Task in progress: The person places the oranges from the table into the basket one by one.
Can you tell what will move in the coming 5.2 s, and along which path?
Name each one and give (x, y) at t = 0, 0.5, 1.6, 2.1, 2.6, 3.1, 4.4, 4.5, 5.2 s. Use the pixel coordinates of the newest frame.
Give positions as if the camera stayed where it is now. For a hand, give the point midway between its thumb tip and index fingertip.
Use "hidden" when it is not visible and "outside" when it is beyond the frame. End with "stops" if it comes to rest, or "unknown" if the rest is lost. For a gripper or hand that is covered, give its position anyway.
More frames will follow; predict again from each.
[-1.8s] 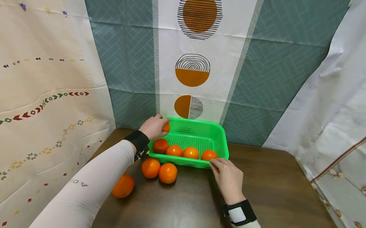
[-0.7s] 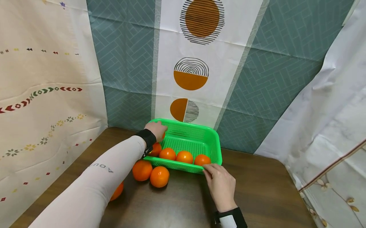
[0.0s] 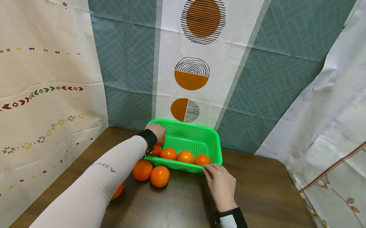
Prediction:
left hand: (162, 136) (162, 136) (164, 136) (165, 138) (161, 144) (152, 155) (128, 177) (127, 178) (124, 184)

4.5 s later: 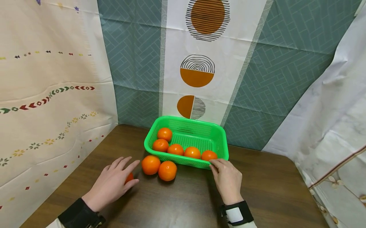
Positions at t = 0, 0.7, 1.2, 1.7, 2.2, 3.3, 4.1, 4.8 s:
orange: (123, 181) (123, 181) (123, 180) (124, 179) (124, 179) (131, 162) (148, 144) (162, 137)
left hand: (136, 172) (133, 177) (131, 180) (129, 181) (129, 181) (135, 164) (151, 147) (164, 140)

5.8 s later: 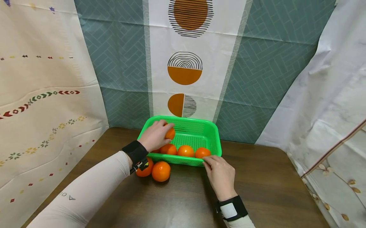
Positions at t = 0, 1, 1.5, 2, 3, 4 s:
orange: (168, 132) (172, 135) (172, 137) stops

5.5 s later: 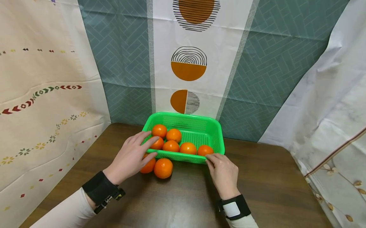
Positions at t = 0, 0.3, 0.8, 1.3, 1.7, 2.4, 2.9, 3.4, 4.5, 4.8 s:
left hand: (155, 148) (151, 153) (150, 162) (150, 164) (150, 165) (150, 166) (150, 165) (150, 165) (145, 167) (145, 167)

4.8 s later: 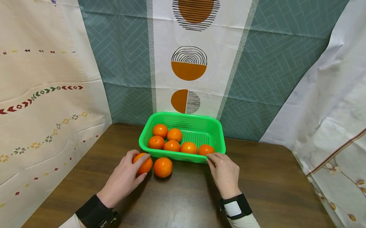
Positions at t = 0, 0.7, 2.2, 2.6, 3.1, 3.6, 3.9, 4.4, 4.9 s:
orange: (143, 163) (145, 161) (163, 139) (166, 135) (172, 130) (182, 127) (185, 127) (189, 126) (192, 131)
left hand: (146, 166) (149, 164) (166, 142) (169, 137) (175, 132) (184, 128) (189, 127) (192, 126) (196, 132)

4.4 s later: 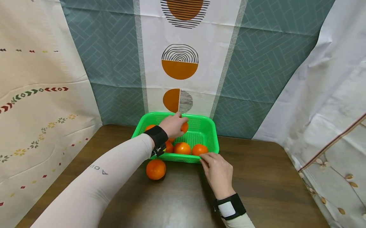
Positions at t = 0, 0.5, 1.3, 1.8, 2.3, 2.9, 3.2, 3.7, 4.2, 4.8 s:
orange: (181, 127) (185, 131) (184, 136) stops
left hand: (185, 126) (188, 132) (188, 136) (187, 136) (187, 135) (186, 134) (186, 133) (182, 132) (171, 133) (161, 137)

